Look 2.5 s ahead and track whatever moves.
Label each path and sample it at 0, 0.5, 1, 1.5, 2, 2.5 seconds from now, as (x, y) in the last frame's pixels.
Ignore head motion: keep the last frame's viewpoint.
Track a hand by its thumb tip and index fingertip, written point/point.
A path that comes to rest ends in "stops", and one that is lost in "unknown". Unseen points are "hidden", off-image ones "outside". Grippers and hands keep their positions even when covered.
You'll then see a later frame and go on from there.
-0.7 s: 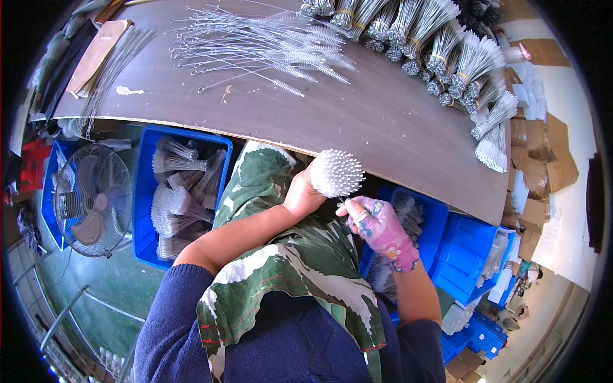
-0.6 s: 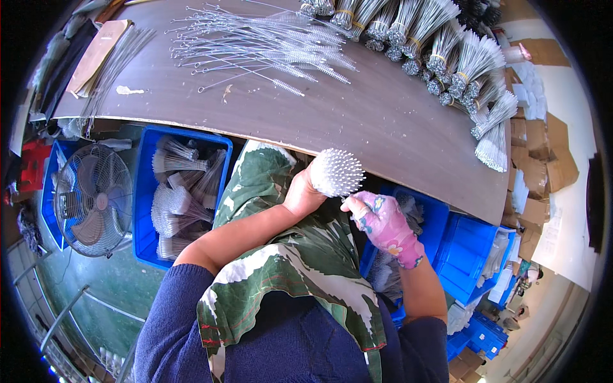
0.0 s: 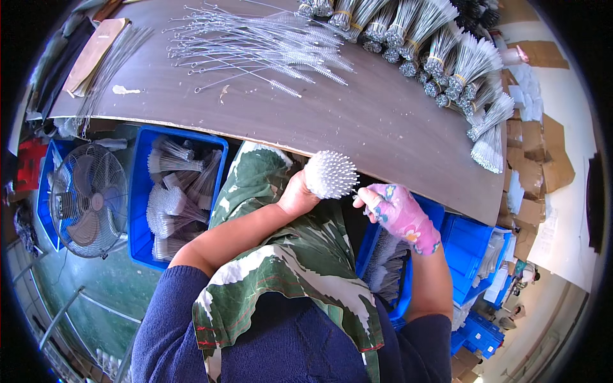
right hand: (364, 190)/(360, 206) (352, 189)/(365, 200) (359, 183)/(365, 200) (350, 175)/(368, 176) (348, 177)/(364, 175) (366, 190)/(378, 202)

